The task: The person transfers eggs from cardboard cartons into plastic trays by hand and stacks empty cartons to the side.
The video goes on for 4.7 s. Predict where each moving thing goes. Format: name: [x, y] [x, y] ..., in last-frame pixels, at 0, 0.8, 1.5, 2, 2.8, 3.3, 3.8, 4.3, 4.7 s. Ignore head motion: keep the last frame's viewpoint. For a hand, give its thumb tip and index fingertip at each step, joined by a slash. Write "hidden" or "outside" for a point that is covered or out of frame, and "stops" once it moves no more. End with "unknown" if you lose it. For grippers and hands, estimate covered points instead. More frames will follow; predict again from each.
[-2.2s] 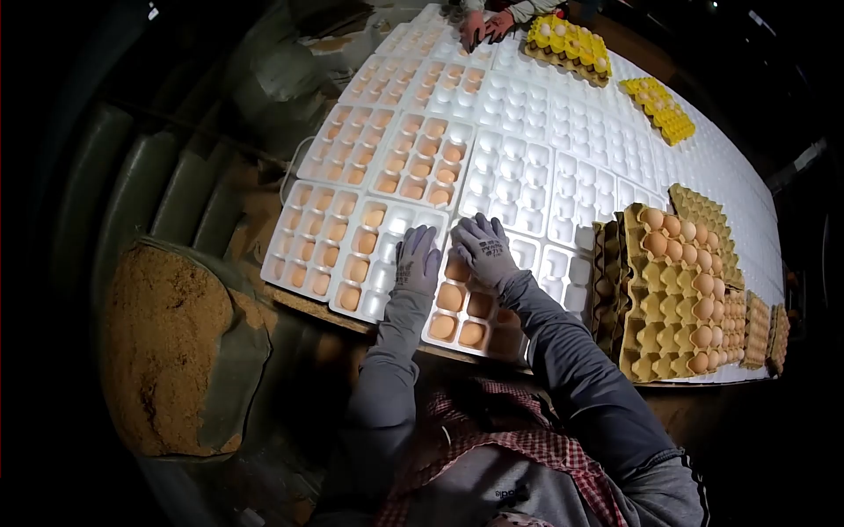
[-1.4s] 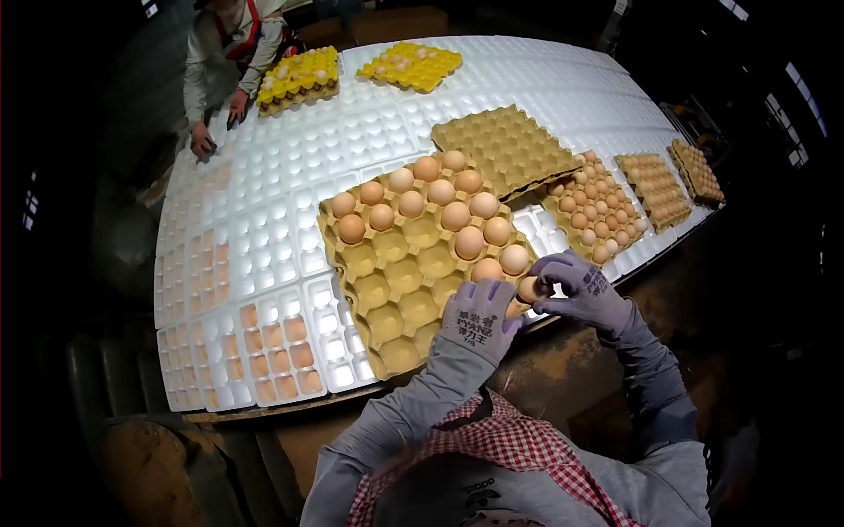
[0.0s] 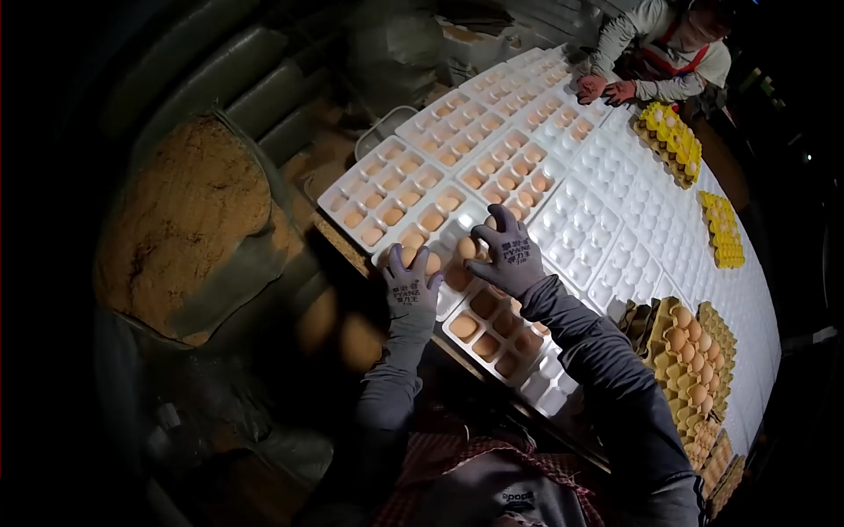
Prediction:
brown egg: [681, 316] [681, 316] [686, 321] [687, 288] [546, 236] hidden hidden hidden hidden
brown egg: [675, 339] [675, 339] [685, 328] [690, 322] hidden hidden hidden hidden hidden
brown egg: [718, 361] [718, 361] [710, 382] [709, 331] [561, 242] hidden hidden hidden hidden
brown egg: hidden hidden hidden hidden hidden hidden hidden [716, 384] [736, 411]
left hand: [443, 275]/[426, 252] [469, 314]/[460, 281] [694, 346]/[703, 326] [688, 332]/[704, 310] [554, 242]/[549, 221] [570, 223]/[573, 205] [636, 250]/[643, 237] [716, 330]/[720, 312] [723, 362]/[726, 351]
right hand: [476, 266]/[480, 236] [553, 304]/[552, 279] [726, 391]/[729, 376] [717, 365]/[725, 334] [568, 251]/[570, 230] [577, 219]/[583, 212] [724, 340]/[734, 327] [736, 385]/[731, 377] [734, 418]/[740, 393]

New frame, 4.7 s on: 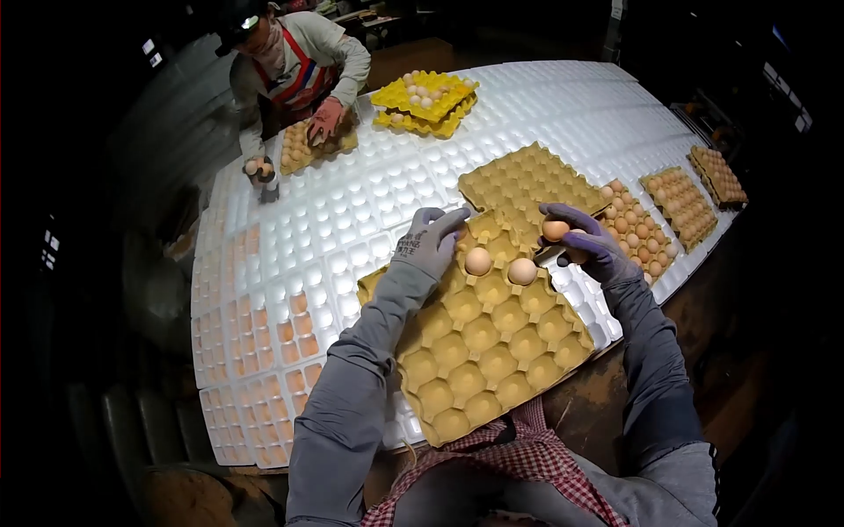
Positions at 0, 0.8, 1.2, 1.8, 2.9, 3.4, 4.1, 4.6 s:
brown cardboard egg carton: [485, 329] [485, 329] [485, 329] [479, 325] [535, 180] stops
brown egg: hidden hidden hidden hidden [429, 408] [431, 403] [325, 352] hidden
brown egg: hidden hidden hidden hidden [454, 396] [460, 395] [349, 344] [311, 317]
brown egg: hidden hidden hidden hidden [468, 357] [471, 357] [347, 280] hidden
left hand: [465, 239]/[462, 222] [325, 347]/[308, 334] [275, 308]/[265, 301] [331, 320]/[320, 305] [437, 427]/[430, 400] [464, 413]/[455, 383] [363, 358]/[336, 340] [313, 319]/[297, 308]
right hand: [559, 242]/[540, 209] [323, 328]/[316, 310] [298, 283]/[300, 273] [483, 414]/[472, 339] [495, 400]/[470, 389] [482, 366]/[473, 346] [359, 295]/[348, 266] [317, 275]/[311, 260]

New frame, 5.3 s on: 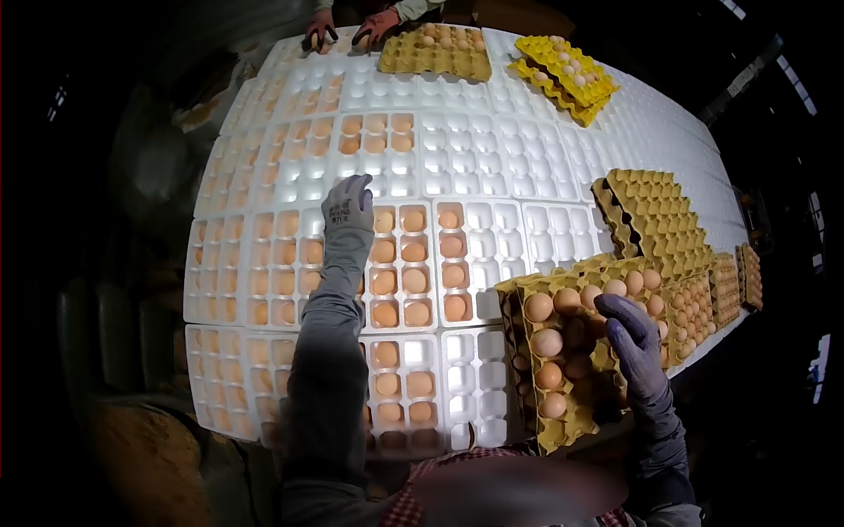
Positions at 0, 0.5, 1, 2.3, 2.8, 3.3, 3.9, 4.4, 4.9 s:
pale brown egg: hidden hidden [577, 364] [629, 410] [615, 364] [604, 331] hidden hidden hidden
left hand: [369, 192]/[363, 181] [387, 216]/[372, 217] [391, 218]/[373, 213] [654, 379]/[653, 357] unknown
right hand: [607, 324]/[597, 301] [586, 363]/[588, 343] [584, 364]/[589, 345] [633, 411]/[623, 402] unknown

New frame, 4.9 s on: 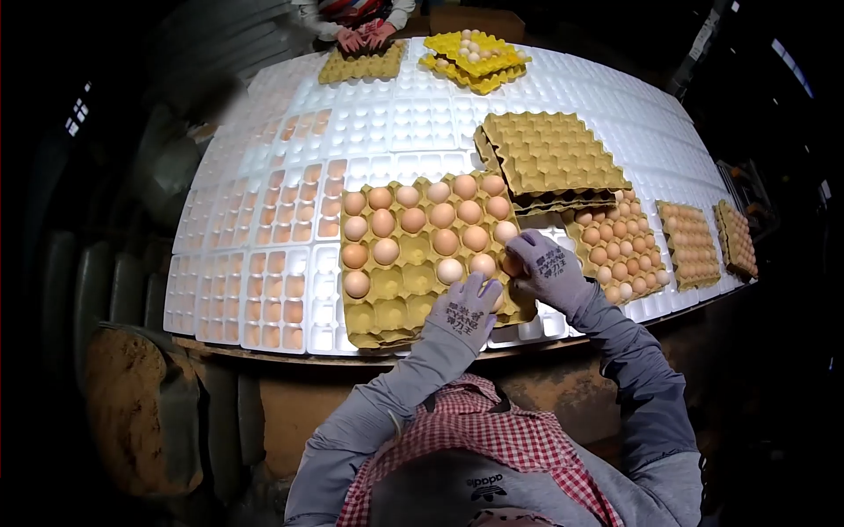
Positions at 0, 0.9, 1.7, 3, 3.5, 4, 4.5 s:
brown egg: [491, 298] [301, 315] hidden hidden hidden hidden hidden
brown egg: [513, 262] [308, 283] hidden hidden hidden hidden hidden
brown egg: hidden hidden hidden [335, 208] [333, 189] hidden hidden
brown egg: hidden hidden hidden [403, 216] [374, 168] hidden hidden
brown egg: hidden hidden hidden [354, 203] [354, 203] [354, 203] [332, 180]
brown egg: hidden hidden hidden [380, 200] [380, 200] [380, 200] [346, 183]
left hand: [493, 318]/[498, 282] [328, 322]/[308, 303] [342, 291]/[342, 270] [350, 244]/[343, 212] [343, 197]/[340, 178] [355, 159]/[360, 148] [349, 177]/[354, 169]
right hand: [517, 280]/[512, 245] [316, 289]/[303, 273] [281, 215]/[284, 204] [410, 228]/[403, 197] [370, 186]/[367, 173] [365, 146]/[366, 137] [442, 179]/[434, 154]

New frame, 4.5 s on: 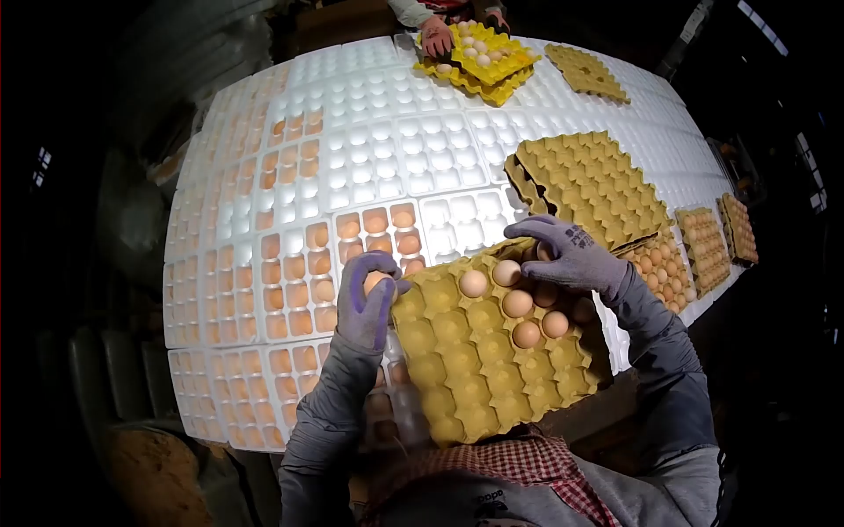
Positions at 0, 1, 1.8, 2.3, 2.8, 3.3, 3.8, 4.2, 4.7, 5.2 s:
brown egg: [377, 283] [319, 248] hidden hidden hidden hidden hidden hidden hidden hidden
brown egg: [400, 287] [346, 242] hidden hidden hidden hidden hidden hidden hidden hidden
brown egg: [546, 252] [382, 204] hidden hidden hidden hidden hidden hidden hidden hidden
brown egg: hidden hidden hidden [555, 323] [555, 323] [367, 292] [235, 260] [217, 231] [275, 209] [337, 198]
brown egg: hidden hidden hidden hidden hidden [582, 311] [242, 236] [235, 214] hidden hidden
left hand: [409, 286]/[405, 264] [352, 264]/[328, 235] [277, 199]/[266, 185] [519, 293]/[526, 260] [543, 320]/[534, 296] [564, 343]/[550, 311] [245, 267]/[225, 257] [215, 228]/[206, 223] [274, 211]/[263, 194] [340, 209]/[332, 191]
right hand: [527, 274]/[506, 233] [393, 224]/[384, 190] [310, 194]/[306, 179] [559, 257]/[564, 236] [567, 288]/[571, 270] [591, 327]/[583, 292] [248, 249]/[245, 222] [226, 210]/[226, 200] [277, 229]/[275, 212] [538, 419]/[521, 393]

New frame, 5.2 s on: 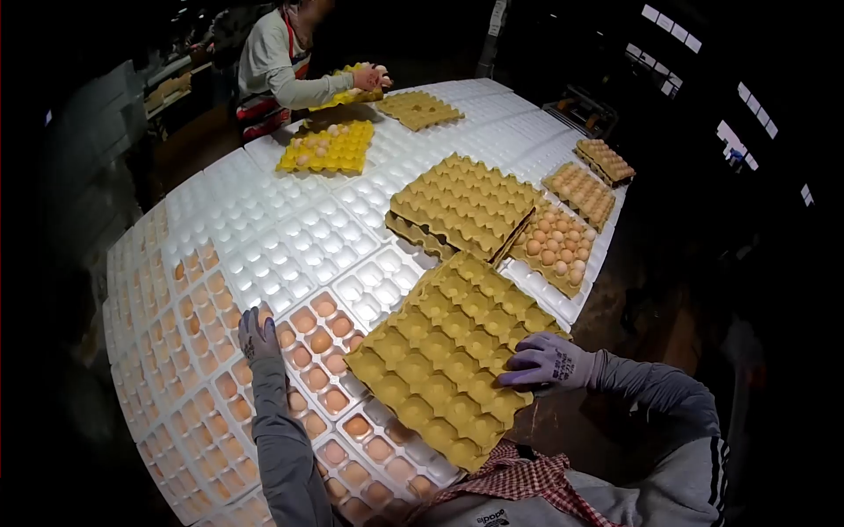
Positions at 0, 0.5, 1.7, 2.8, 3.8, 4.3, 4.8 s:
brown cardboard egg carton: [455, 356] [471, 174] [444, 213] [485, 142] stops
brown cardboard egg carton: hidden [441, 361] [438, 367] [445, 360] [496, 294] [493, 302] [493, 302]
brown cardboard egg carton: [456, 221] [456, 221] [447, 230] [484, 151] [484, 151] [484, 151] hidden
brown egg: hidden [504, 322] [504, 322] [504, 322] [504, 322] [550, 265] [599, 329]
left hand: [270, 324]/[255, 311] [375, 438]/[358, 429] [380, 436]/[366, 427] [408, 429]/[400, 413] [470, 340]/[450, 333] [447, 357]/[429, 355] [472, 357]/[456, 344]
right hand: [532, 391]/[504, 380] [467, 214]/[471, 176] [511, 246]/[484, 228] [508, 314]/[491, 304] [556, 256]/[541, 243] [549, 280]/[549, 267] [606, 317]/[597, 318]

